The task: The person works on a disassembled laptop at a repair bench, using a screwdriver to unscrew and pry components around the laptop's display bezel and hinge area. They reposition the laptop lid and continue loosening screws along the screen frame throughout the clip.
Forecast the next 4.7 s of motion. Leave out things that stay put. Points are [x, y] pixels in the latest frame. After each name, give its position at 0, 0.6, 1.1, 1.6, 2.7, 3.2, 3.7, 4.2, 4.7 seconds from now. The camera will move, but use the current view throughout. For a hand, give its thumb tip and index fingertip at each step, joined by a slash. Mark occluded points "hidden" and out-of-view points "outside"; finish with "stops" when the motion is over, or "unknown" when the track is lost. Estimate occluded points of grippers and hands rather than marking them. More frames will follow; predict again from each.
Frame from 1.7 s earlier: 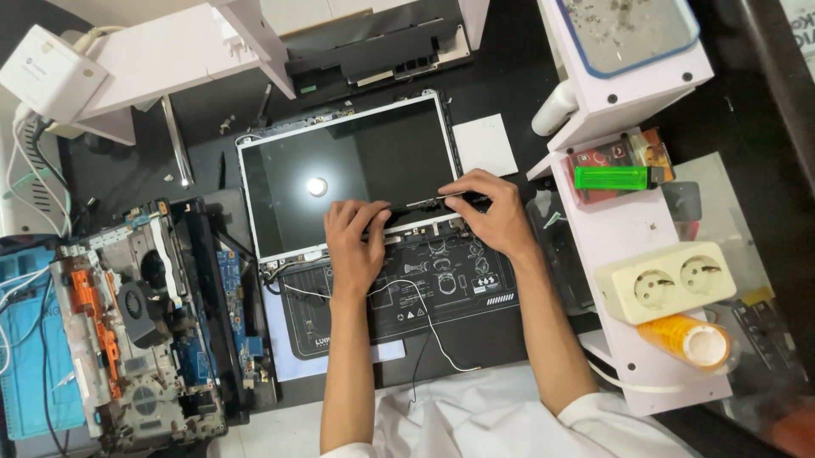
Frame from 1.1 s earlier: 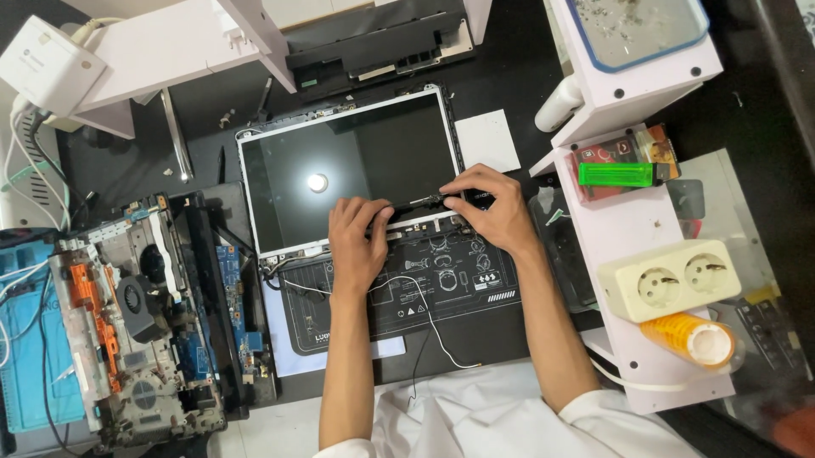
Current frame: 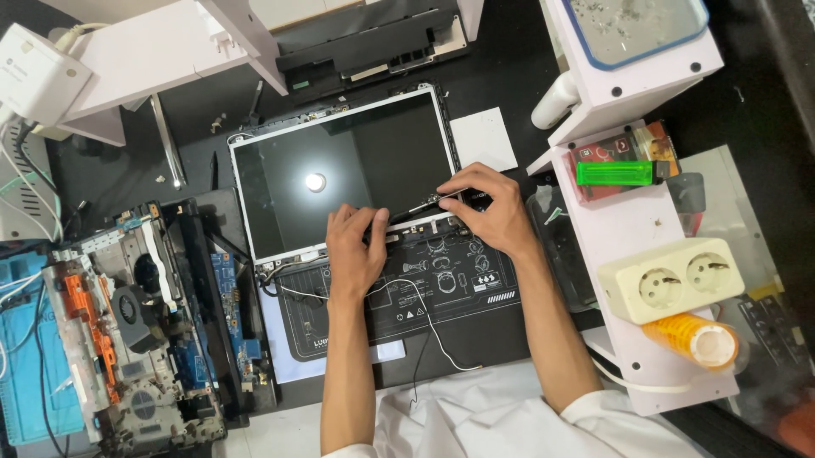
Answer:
black precision screwdriver with screws clustered on its shaft: [409, 211] [409, 211] [408, 211] [405, 211] [399, 205] [398, 202] [392, 204] [416, 211] [436, 209]
left hand: [384, 211]/[380, 221] [386, 211]/[379, 228] [384, 211]/[380, 224] [380, 211]/[379, 221] [377, 209]/[374, 211] [378, 209]/[371, 204] [371, 212]/[367, 203] [402, 219]/[404, 209] [415, 215]/[417, 209]
right hand: [443, 204]/[444, 189] [444, 203]/[444, 193] [444, 201]/[448, 193] [453, 187]/[458, 182] [472, 174]/[471, 168] [468, 174]/[468, 171] [463, 179]/[463, 175] [460, 192]/[455, 171] [457, 192]/[451, 172]

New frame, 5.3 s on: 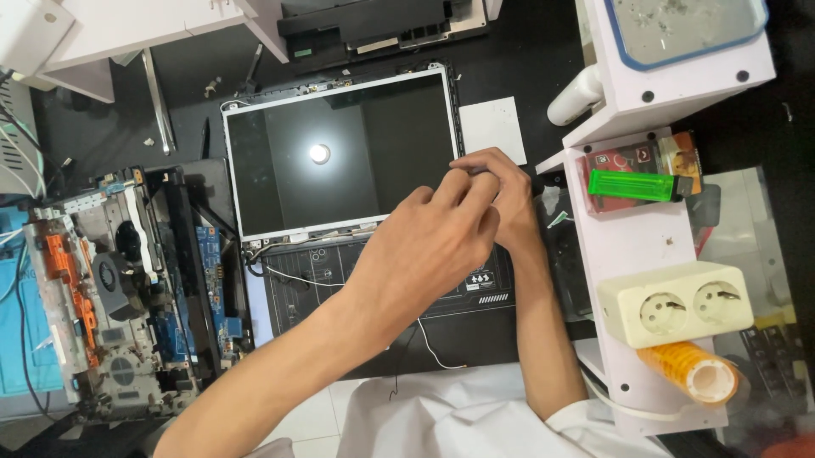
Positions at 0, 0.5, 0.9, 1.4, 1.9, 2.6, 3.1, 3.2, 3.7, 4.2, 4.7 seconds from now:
black precision screwdriver with screws clustered on its shaft: [423, 200] [415, 196] [409, 193] [386, 183] [401, 193] stops
left hand: [450, 228]/[454, 215] [449, 225]/[457, 216] [399, 188]/[385, 188] [358, 182]/[358, 188] [377, 190]/[375, 194] [374, 189]/[374, 197] [376, 189]/[373, 201] stops
right hand: [458, 186]/[457, 164] [455, 192]/[459, 166] [471, 174]/[460, 162] [458, 177]/[455, 163] [444, 178]/[434, 160] [443, 195]/[433, 172] [437, 196]/[435, 180] [437, 196]/[435, 180] [437, 198]/[434, 185] stops

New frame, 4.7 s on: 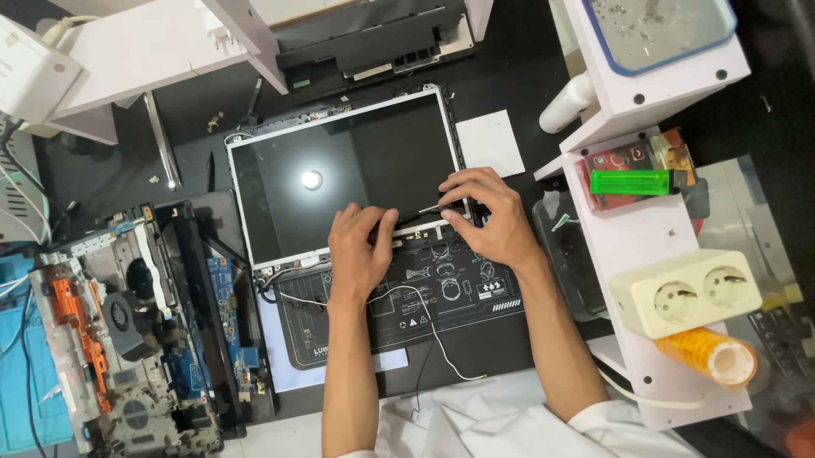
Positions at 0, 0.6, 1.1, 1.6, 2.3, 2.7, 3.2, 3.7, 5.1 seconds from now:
black precision screwdriver with screws clustered on its shaft: [418, 212] [419, 213] [417, 210] [417, 210] [418, 211] [419, 212] [418, 214] [405, 206] [420, 231]
left hand: [394, 211]/[389, 220] [394, 212]/[390, 221] [391, 210]/[387, 219] [390, 211]/[387, 214] [393, 212]/[390, 216] [395, 212]/[392, 216] [397, 214]/[392, 217] [378, 209]/[376, 213] [407, 236]/[408, 225]
right hand: [448, 214]/[446, 204] [446, 216]/[446, 206] [444, 216]/[446, 198] [444, 213]/[447, 198] [447, 213]/[443, 199] [448, 213]/[443, 201] [448, 207]/[446, 200] [492, 167]/[490, 167] [482, 174]/[478, 166]

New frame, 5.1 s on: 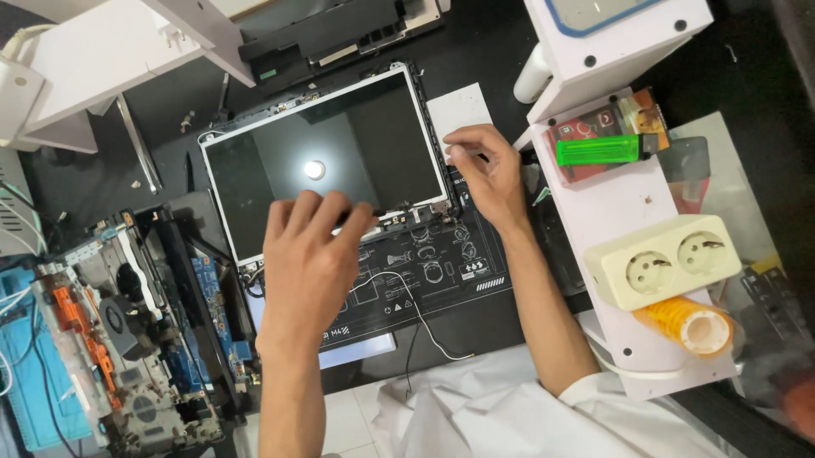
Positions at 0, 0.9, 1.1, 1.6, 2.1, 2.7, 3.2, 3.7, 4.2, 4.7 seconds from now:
black precision screwdriver with screws clustered on its shaft: [378, 216] [431, 215] [440, 214] hidden hidden [372, 180] [408, 220] [383, 188] [385, 194] [385, 197]
left hand: [366, 222]/[364, 211] [400, 233]/[406, 208] [440, 227]/[412, 209] [419, 226]/[423, 213] [419, 225]/[427, 208] [343, 179]/[337, 173] [390, 224]/[386, 218] [355, 192]/[355, 194] [357, 196]/[359, 203] [356, 196]/[358, 208]
right hand: [453, 150]/[447, 141] [452, 153]/[447, 146] [453, 153]/[448, 146] [452, 154]/[447, 147] [452, 153]/[447, 146] [456, 144]/[446, 141] [500, 130]/[468, 129] [429, 177]/[423, 166] [427, 185]/[415, 163] [424, 188]/[420, 175]

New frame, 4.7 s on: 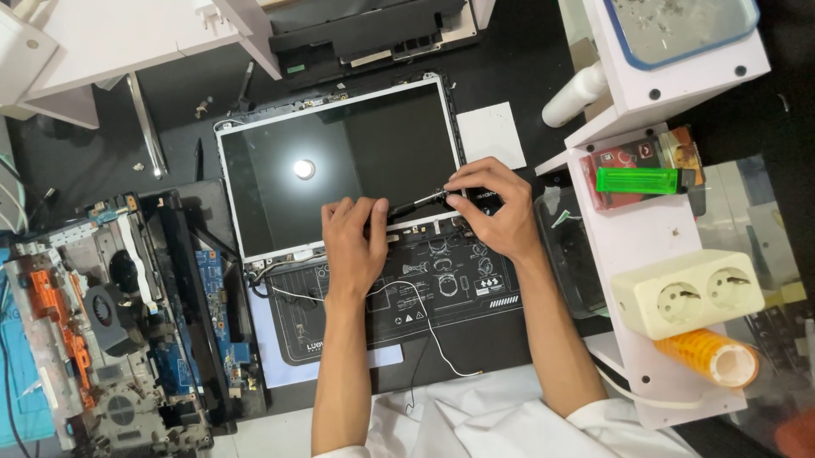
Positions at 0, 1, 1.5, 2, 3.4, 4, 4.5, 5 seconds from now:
black precision screwdriver with screws clustered on its shaft: [413, 205] [409, 200] [407, 200] [407, 200] [406, 199] [433, 216] hidden hidden
left hand: [384, 201]/[382, 213] [379, 200]/[374, 213] [375, 199]/[373, 211] [375, 200]/[371, 214] [389, 207]/[378, 207] [405, 235]/[421, 213] [450, 241]/[464, 222] [463, 240]/[472, 226]
right hand: [452, 200]/[450, 186] [475, 169]/[484, 167] [486, 164]/[491, 159] [487, 164]/[486, 161] [489, 163]/[484, 162] [522, 153]/[484, 150] stops

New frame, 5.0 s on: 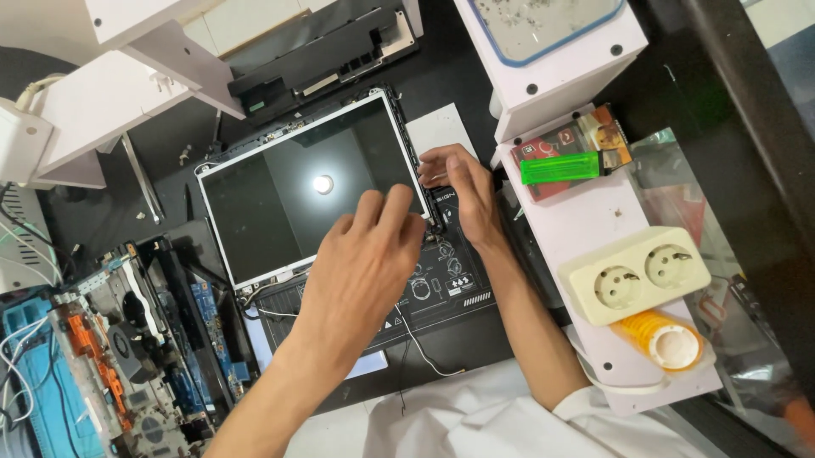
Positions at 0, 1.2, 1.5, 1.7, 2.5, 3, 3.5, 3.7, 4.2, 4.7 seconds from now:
black precision screwdriver with screws clustered on its shaft: hidden [344, 205] [343, 206] [348, 211] [366, 212] [367, 210] [371, 211] [370, 206] [361, 221] [326, 179]
left hand: [388, 252]/[393, 238] [317, 205]/[316, 207] [317, 207]/[317, 212] [322, 210]/[323, 216] [317, 271]/[303, 256] [387, 401]/[368, 382] [406, 378]/[390, 364] [401, 385]/[384, 371] [319, 239]/[306, 217] [303, 185]/[300, 186]
right hand: [455, 157]/[424, 159] [415, 189]/[410, 175] [425, 176]/[419, 165] [401, 188]/[392, 178] [407, 195]/[404, 189] [411, 194]/[407, 187] [419, 196]/[417, 189] [421, 193]/[419, 185] [413, 207]/[410, 201] [367, 175]/[361, 157]

